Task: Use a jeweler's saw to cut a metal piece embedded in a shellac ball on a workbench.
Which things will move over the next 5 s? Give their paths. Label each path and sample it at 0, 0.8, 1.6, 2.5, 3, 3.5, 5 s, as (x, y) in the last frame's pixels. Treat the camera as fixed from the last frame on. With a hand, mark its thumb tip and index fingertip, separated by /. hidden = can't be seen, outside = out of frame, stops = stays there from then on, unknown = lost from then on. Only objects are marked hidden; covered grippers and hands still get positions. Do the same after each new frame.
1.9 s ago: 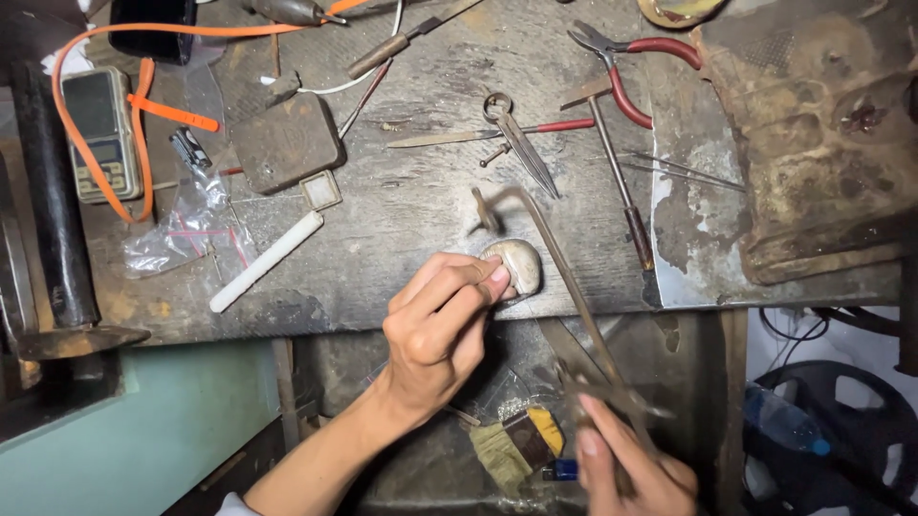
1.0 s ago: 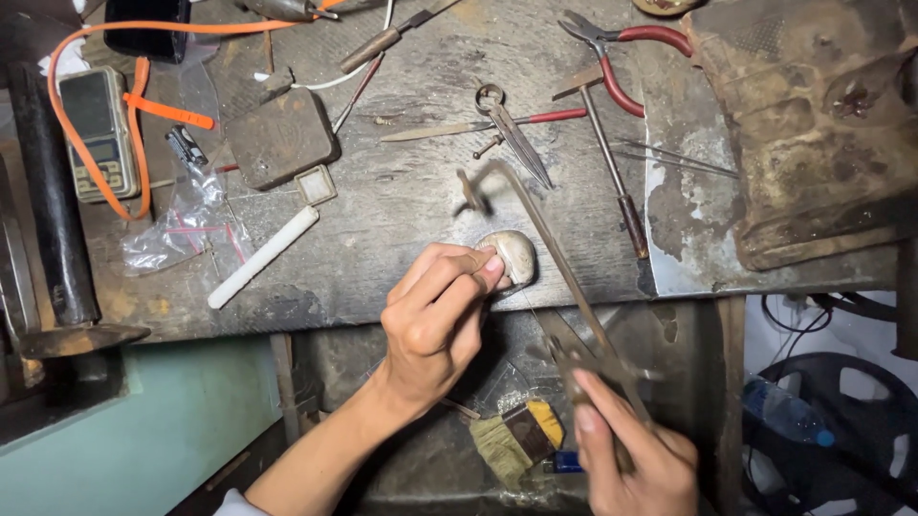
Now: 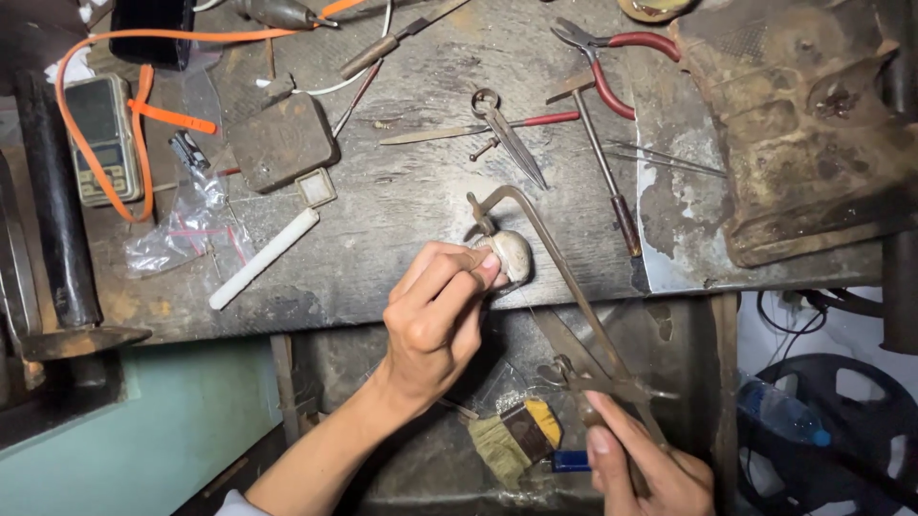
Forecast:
jeweler's saw: (595, 327) (584, 317) (580, 306) (580, 310) (581, 314) (587, 332) (686, 340)
left hand: (488, 273)/(492, 276) (489, 274)/(498, 263) (487, 268)/(493, 270) (489, 265)/(490, 271) (490, 264)/(489, 267) (489, 267)/(492, 266) (491, 275)/(476, 241)
right hand: (607, 427)/(598, 394) (574, 414)/(577, 379) (572, 407)/(575, 370) (572, 414)/(573, 380) (569, 413)/(574, 381) (581, 424)/(579, 398) (626, 409)/(643, 387)

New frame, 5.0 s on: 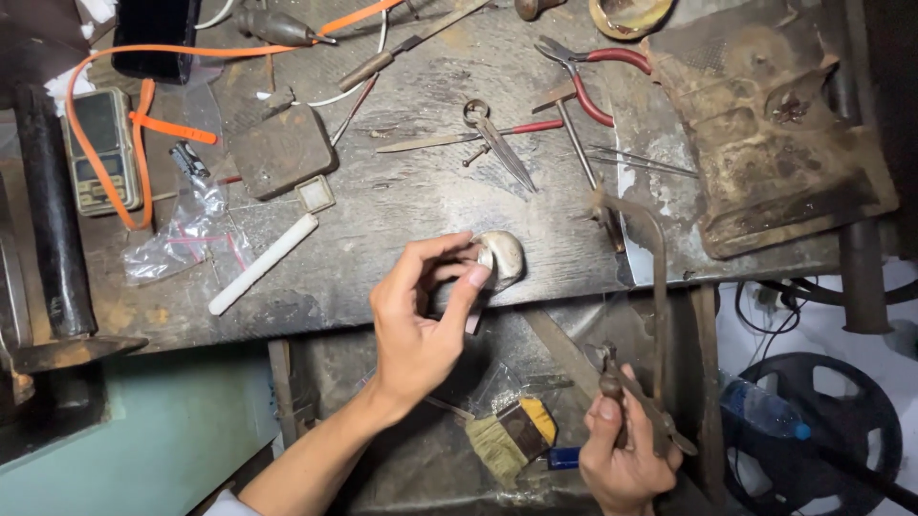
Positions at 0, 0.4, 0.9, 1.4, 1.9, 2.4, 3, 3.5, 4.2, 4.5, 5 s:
jeweler's saw: (660, 330) (669, 321) (676, 318) (683, 321) (631, 333) (516, 343) (518, 344) (560, 346) (590, 349) (661, 330) (620, 299)
white wax stick: (264, 264) (264, 264) (264, 264) (264, 264) (335, 308) (431, 364) (427, 382) (415, 358) (305, 292) (270, 265) (270, 265)
small silver ring: (485, 259) (470, 270) (425, 278) (429, 280) (429, 280) (429, 280) (429, 280) (429, 280) (429, 280) (434, 270) (465, 262)
left hand: (482, 270)/(467, 239) (467, 287)/(449, 246) (427, 302)/(425, 282) (312, 270)/(297, 253) (334, 312)/(339, 270) (443, 367)/(460, 342) (442, 372)/(444, 407) (422, 350)/(447, 368) (325, 282)/(315, 264) (422, 292)/(453, 265) (499, 269)/(499, 249)
right hand: (609, 398)/(624, 377) (617, 390)/(638, 370) (624, 383)/(646, 361) (630, 389)/(649, 366) (580, 415)/(597, 399) (526, 420)/(537, 406) (518, 422)/(528, 403) (525, 441)/(535, 417) (553, 428)/(562, 420) (587, 427)/(629, 387) (557, 413)/(612, 356)

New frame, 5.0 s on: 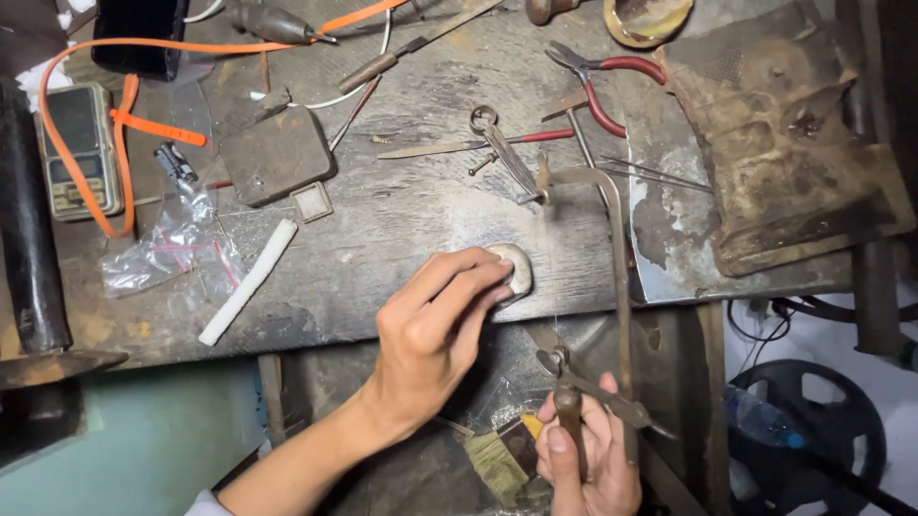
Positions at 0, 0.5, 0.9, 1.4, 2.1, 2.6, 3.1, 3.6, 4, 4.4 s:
jeweler's saw: (624, 315) (569, 290) (559, 284) (556, 286) (576, 337) (561, 297) (575, 339) (565, 306) (565, 306) (570, 327)
small silver ring: (468, 279) (504, 272) (504, 271) (502, 274) (500, 277) stops
left hand: (505, 288)/(506, 267) (503, 286)/(499, 266) (494, 282)/(496, 274) (492, 280)/(492, 280) stops
right hand: (557, 432)/(613, 373) (548, 379)/(555, 353) (543, 374)/(545, 351) (538, 374)/(538, 350) (567, 418)/(561, 394) (544, 390)/(546, 362) (558, 423)/(554, 400) (544, 398)/(546, 367) (545, 401)/(544, 368) (544, 415)/(547, 384)

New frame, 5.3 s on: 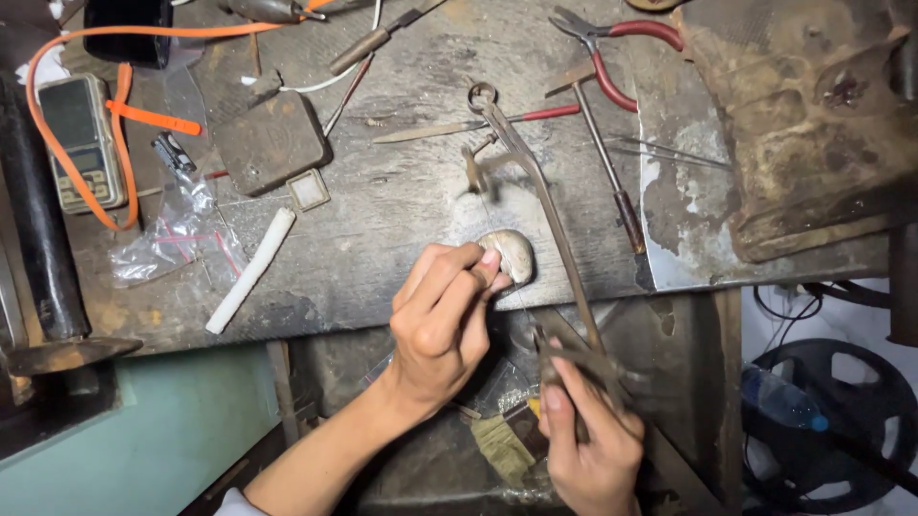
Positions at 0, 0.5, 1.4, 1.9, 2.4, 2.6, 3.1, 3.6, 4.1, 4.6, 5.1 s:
jeweler's saw: (579, 295) (589, 323) (579, 304) (586, 322) (576, 311) (579, 304) (584, 325) (580, 305) (584, 327) (577, 301) (585, 336)
right hand: (553, 390)/(555, 358) (567, 411)/(565, 385) (556, 395)/(558, 363) (567, 407)/(568, 377) (559, 400)/(559, 368) (559, 396)/(561, 364) (564, 414)/(564, 389) (559, 397)/(561, 364) (563, 413)/(563, 386) (558, 394)/(558, 364) (567, 417)/(565, 392)

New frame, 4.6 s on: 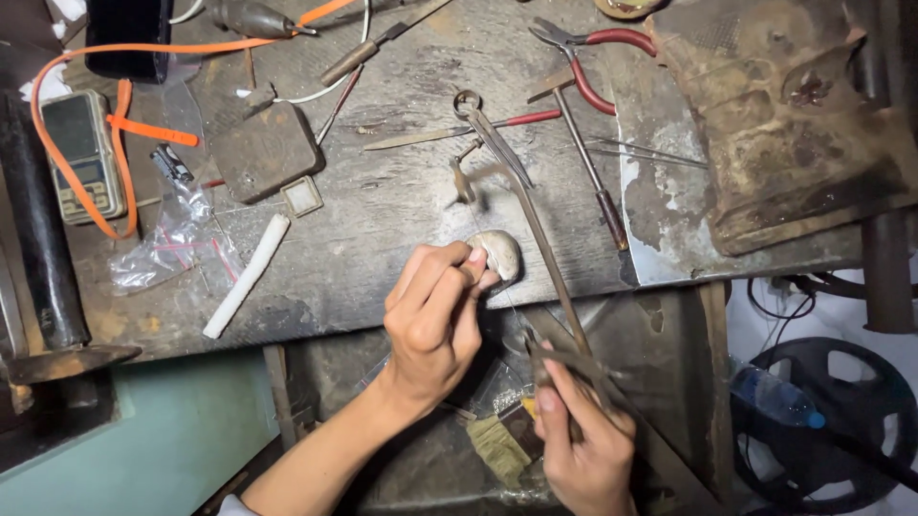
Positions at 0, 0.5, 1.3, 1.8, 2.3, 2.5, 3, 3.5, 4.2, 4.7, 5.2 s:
jeweler's saw: (564, 301) (573, 334) (564, 296) (561, 296) (561, 310) (560, 298) (569, 320) (570, 284) (571, 283) (557, 285) (548, 288)
left hand: (482, 266)/(477, 273) (480, 266)/(476, 279) (483, 264)/(475, 276) (482, 266)/(475, 281) (481, 265)/(475, 276) (480, 266)/(476, 278) (479, 265)/(475, 278) (489, 268)/(490, 254) (487, 269)/(478, 252) (480, 268)/(476, 259) (474, 265)/(469, 268)
right hand: (548, 391)/(548, 363) (557, 415)/(555, 390) (547, 391)/(548, 360) (547, 392)/(549, 360) (545, 400)/(550, 372) (541, 394)/(544, 361) (548, 404)/(553, 376) (559, 392)/(560, 356) (560, 391)/(562, 357) (554, 385)/(554, 355) (551, 384)/(550, 357)

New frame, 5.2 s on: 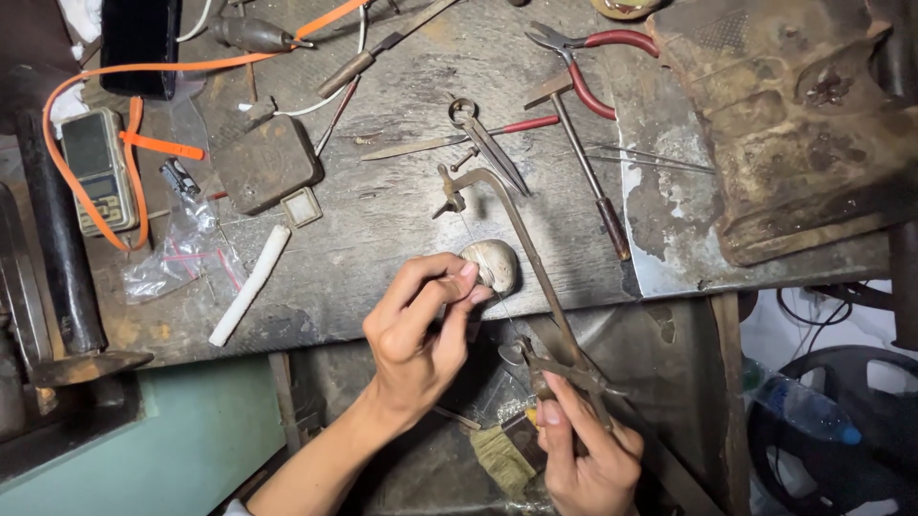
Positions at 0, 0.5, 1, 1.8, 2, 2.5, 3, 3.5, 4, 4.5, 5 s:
jeweler's saw: (554, 304) (545, 294) (554, 318) (548, 298) (550, 294) (559, 301) (554, 306) (563, 329) (630, 322) (616, 319) (546, 303)
left hand: (473, 281)/(468, 285) (474, 279)/(466, 288) (471, 276)/(467, 282) (473, 278)/(467, 286) (473, 277)/(467, 284) (473, 278)/(467, 293) (471, 278)/(462, 294) (471, 278)/(463, 290) (491, 293)/(481, 262) (476, 284)/(471, 264) (467, 281)/(469, 276)
right hand: (555, 403)/(554, 375) (546, 397)/(546, 366) (558, 409)/(557, 386) (549, 400)/(548, 370) (546, 396)/(547, 362) (548, 403)/(548, 368) (548, 408)/(548, 376) (567, 426)/(567, 401) (601, 428)/(606, 397) (594, 424)/(599, 395) (551, 403)/(553, 379)

